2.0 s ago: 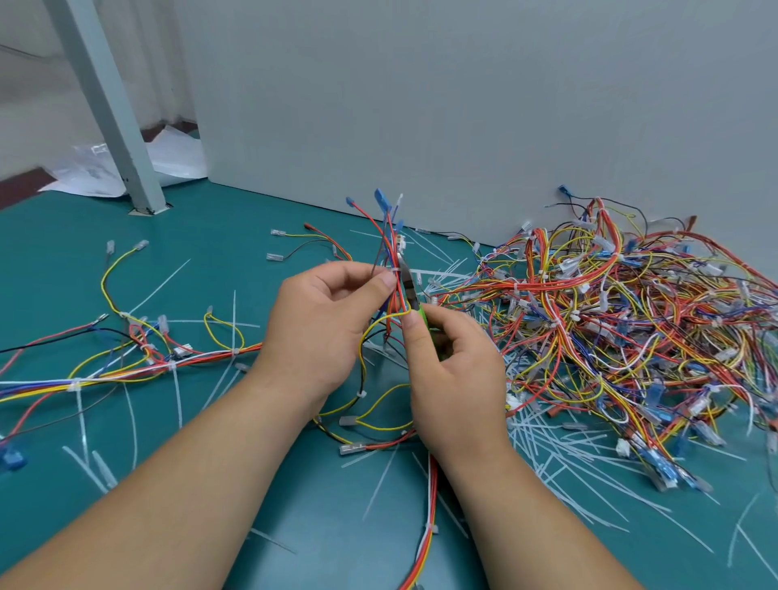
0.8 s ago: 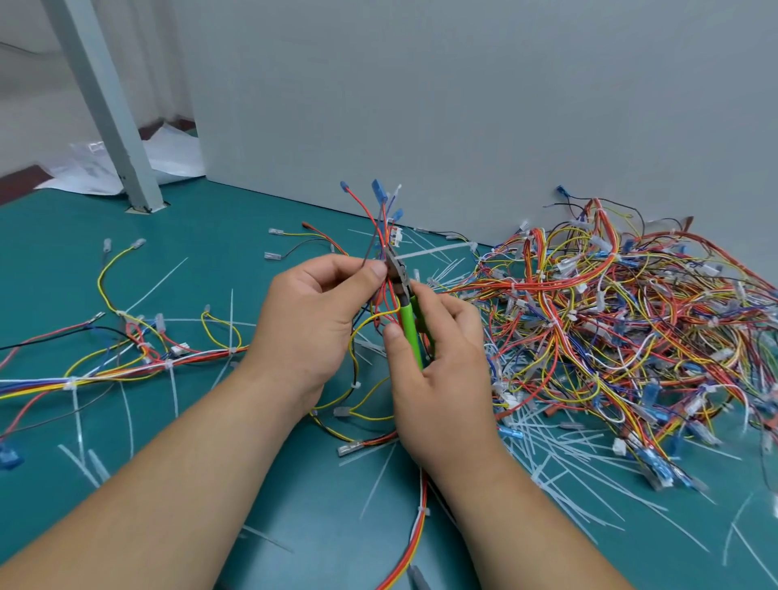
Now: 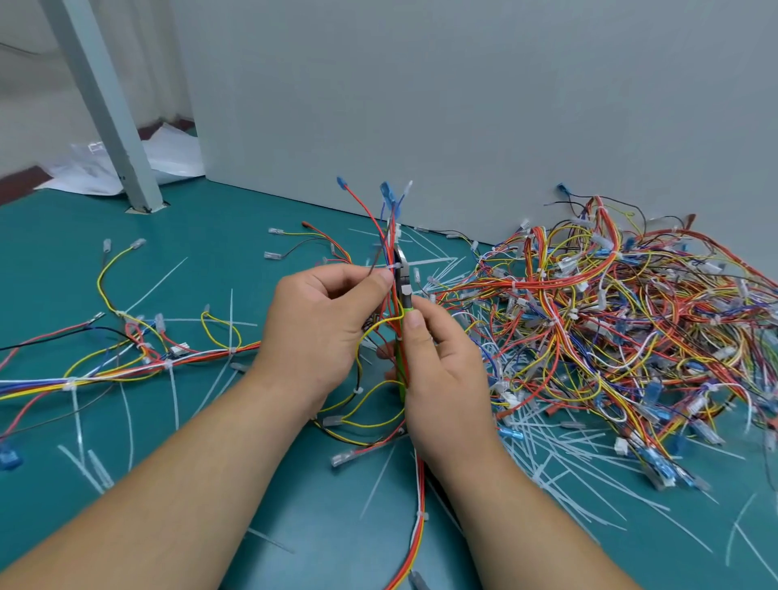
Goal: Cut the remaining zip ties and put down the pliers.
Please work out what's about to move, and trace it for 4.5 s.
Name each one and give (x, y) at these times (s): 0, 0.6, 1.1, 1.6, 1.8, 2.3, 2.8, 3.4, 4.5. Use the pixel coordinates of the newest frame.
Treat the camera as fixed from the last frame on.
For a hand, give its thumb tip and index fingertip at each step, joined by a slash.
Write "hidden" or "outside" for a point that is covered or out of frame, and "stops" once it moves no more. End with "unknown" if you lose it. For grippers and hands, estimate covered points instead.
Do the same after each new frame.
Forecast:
green-handled cutting pliers: (405, 299) (405, 303) (407, 303) (402, 307) (401, 309) (405, 298) (424, 291) (427, 297) (426, 302)
multicolored wire harness: (389, 311) (384, 308) (383, 306) (380, 307) (380, 308) (388, 308) (410, 296) stops
left hand: (386, 271)/(395, 284) (383, 262)/(394, 291) (382, 265)/(398, 287) (375, 267)/(388, 288) (378, 269)/(382, 293) (387, 276)/(402, 276) (406, 298)/(411, 261) (413, 296)/(419, 261) (402, 295)/(408, 264)
right hand: (407, 311)/(387, 292) (397, 311)/(389, 292) (400, 315)/(394, 292) (394, 316)/(386, 297) (392, 319)/(389, 294) (396, 307)/(380, 313) (418, 302)/(401, 291) (414, 308)/(414, 289) (411, 308)/(413, 284)

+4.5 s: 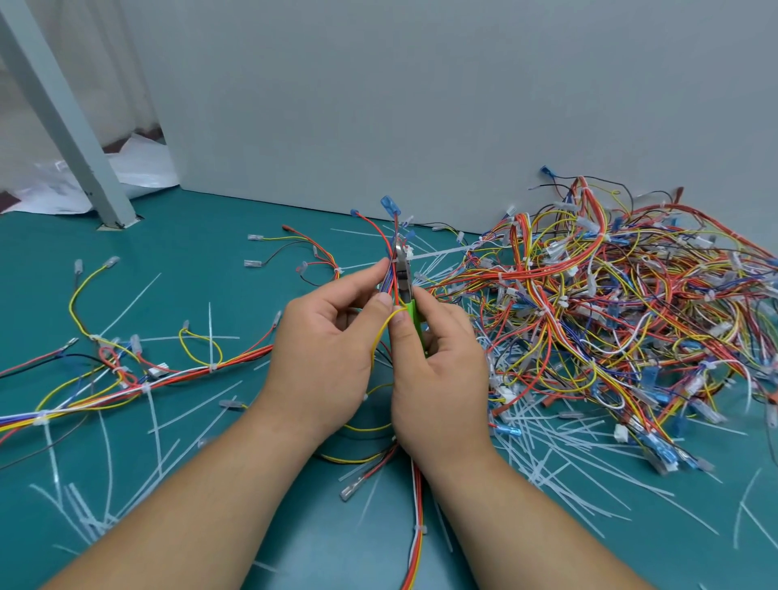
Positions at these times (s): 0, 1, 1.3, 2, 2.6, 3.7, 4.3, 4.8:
left hand: (383, 297)/(388, 263) (373, 294)/(388, 263) (366, 294)/(389, 267) (389, 291)/(391, 278) (374, 287)/(389, 275) (377, 286)/(393, 271) (378, 287)/(393, 272) (384, 290)/(397, 268)
right hand: (394, 310)/(394, 284) (393, 307)/(370, 298) (393, 307)/(374, 302) (402, 306)/(388, 282) (385, 314)/(392, 285) (388, 314)/(390, 283) (391, 312)/(386, 285) (395, 309)/(376, 291)

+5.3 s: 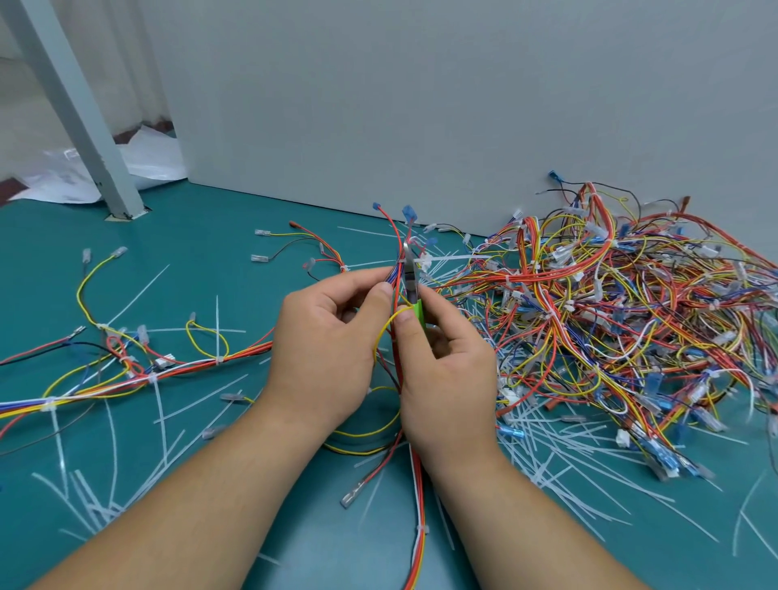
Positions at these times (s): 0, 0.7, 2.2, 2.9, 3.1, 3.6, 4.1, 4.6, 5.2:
right hand: (398, 310)/(392, 280) (386, 316)/(386, 296) (393, 306)/(379, 288) (391, 304)/(378, 283) (392, 305)/(379, 281) (395, 309)/(384, 294) (397, 310)/(397, 278) (398, 309)/(386, 283) (395, 311)/(390, 280)

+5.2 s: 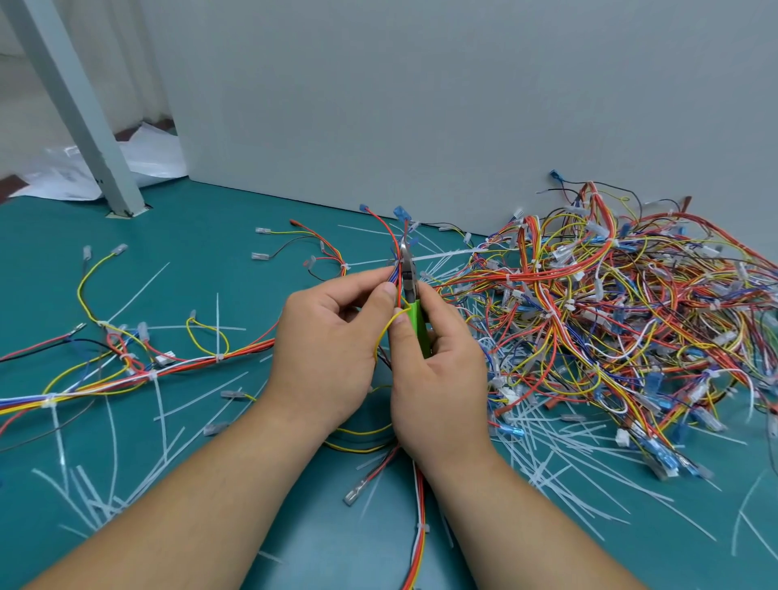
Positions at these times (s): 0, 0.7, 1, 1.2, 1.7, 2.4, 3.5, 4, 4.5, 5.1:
green-handled cutting pliers: (413, 305) (415, 303) (407, 302) (411, 302) (403, 304) (472, 304) (490, 301) (494, 302) (501, 303) (493, 305)
multicolored wire harness: (397, 305) (403, 305) (395, 304) (399, 305) (387, 311) (461, 314) (480, 314) (482, 317) (482, 325) (481, 318)
left hand: (389, 283)/(404, 266) (398, 289)/(410, 266) (394, 291)/(401, 272) (399, 292)/(403, 270) (388, 285)/(389, 278) (335, 228)/(362, 259) (386, 301)/(372, 340) (433, 503)/(426, 468) (391, 354)/(382, 369) (369, 312)/(381, 323)
right hand: (396, 310)/(391, 278) (398, 304)/(389, 282) (395, 312)/(385, 280) (398, 307)/(391, 288) (395, 318)/(382, 288) (477, 285)/(457, 298) (508, 273)/(478, 285) (512, 272)/(482, 288) (516, 271)/(496, 280) (504, 270)/(493, 278)

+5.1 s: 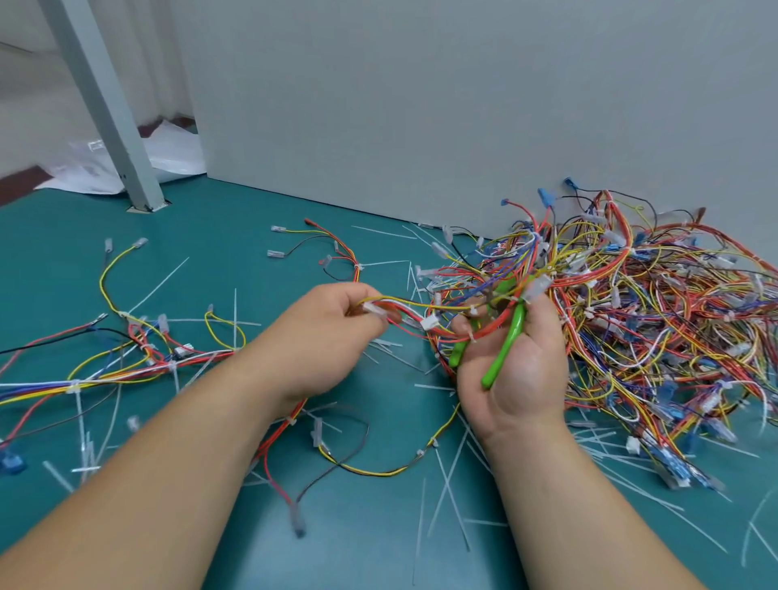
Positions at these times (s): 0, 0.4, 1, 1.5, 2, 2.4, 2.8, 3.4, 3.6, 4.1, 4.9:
green-handled cutting pliers: (508, 309) (514, 307) (500, 304) (451, 290) (422, 294) (421, 305) (418, 304) (414, 309) (414, 311) (429, 306) (439, 302)
multicolored wire harness: (496, 321) (502, 328) (500, 321) (438, 311) (404, 316) (403, 317) (396, 314) (387, 313) stops
left hand: (385, 312)/(396, 323) (375, 333)/(403, 354) (370, 255)/(386, 283) (410, 266)/(414, 267) (409, 288)/(422, 284) (402, 291)/(418, 291) (394, 287)/(409, 279) (380, 275)/(394, 269) (378, 274)/(386, 267) (366, 263)/(372, 268) (363, 263)/(369, 275)
right hand: (520, 274)/(509, 282) (524, 275)/(512, 287) (510, 277)/(493, 278) (445, 291)/(426, 292) (411, 308)/(410, 277) (408, 317)/(415, 276) (399, 325)/(402, 291) (394, 321)/(406, 304) (395, 324)/(409, 300) (442, 298)/(417, 316) (441, 306)/(416, 286)

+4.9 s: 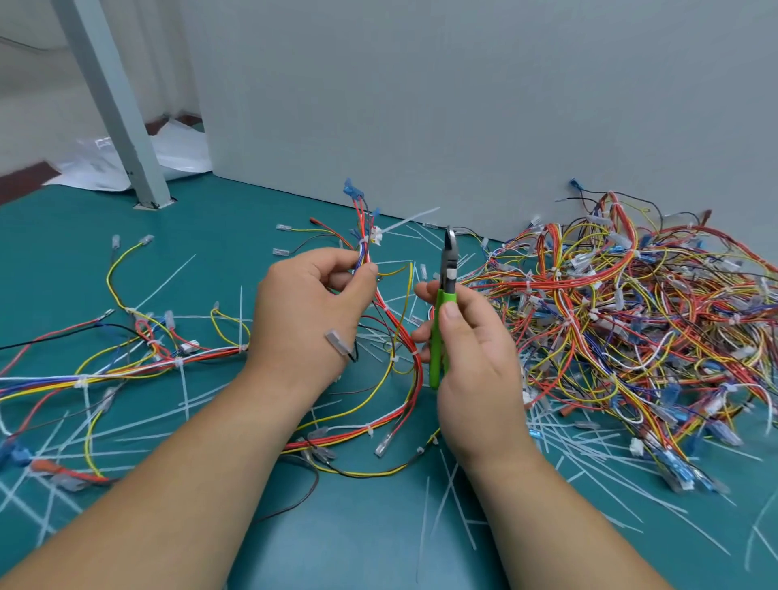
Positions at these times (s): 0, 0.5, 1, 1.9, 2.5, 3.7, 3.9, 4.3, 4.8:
green-handled cutting pliers: (445, 302) (449, 299) (435, 307) (426, 306) (432, 303) (427, 310) (424, 307) (433, 297) (433, 299)
multicolored wire harness: (387, 313) (405, 309) (395, 309) (404, 316) (407, 318) (402, 318) (401, 318) (416, 315) (418, 316)
left hand: (370, 262)/(376, 274) (386, 268)/(385, 266) (381, 265)/(379, 271) (398, 280)/(403, 272) (401, 274)/(413, 273) (402, 276)/(416, 291) (401, 274)/(410, 290) (410, 286)/(422, 267) (414, 293)/(420, 265)
right hand: (447, 305)/(422, 286) (450, 304)/(425, 292) (422, 315)/(424, 287) (410, 319)/(420, 283) (416, 313)/(427, 274) (411, 310)/(414, 287) (417, 309)/(413, 288) (429, 299)/(411, 303) (430, 303)/(416, 290)

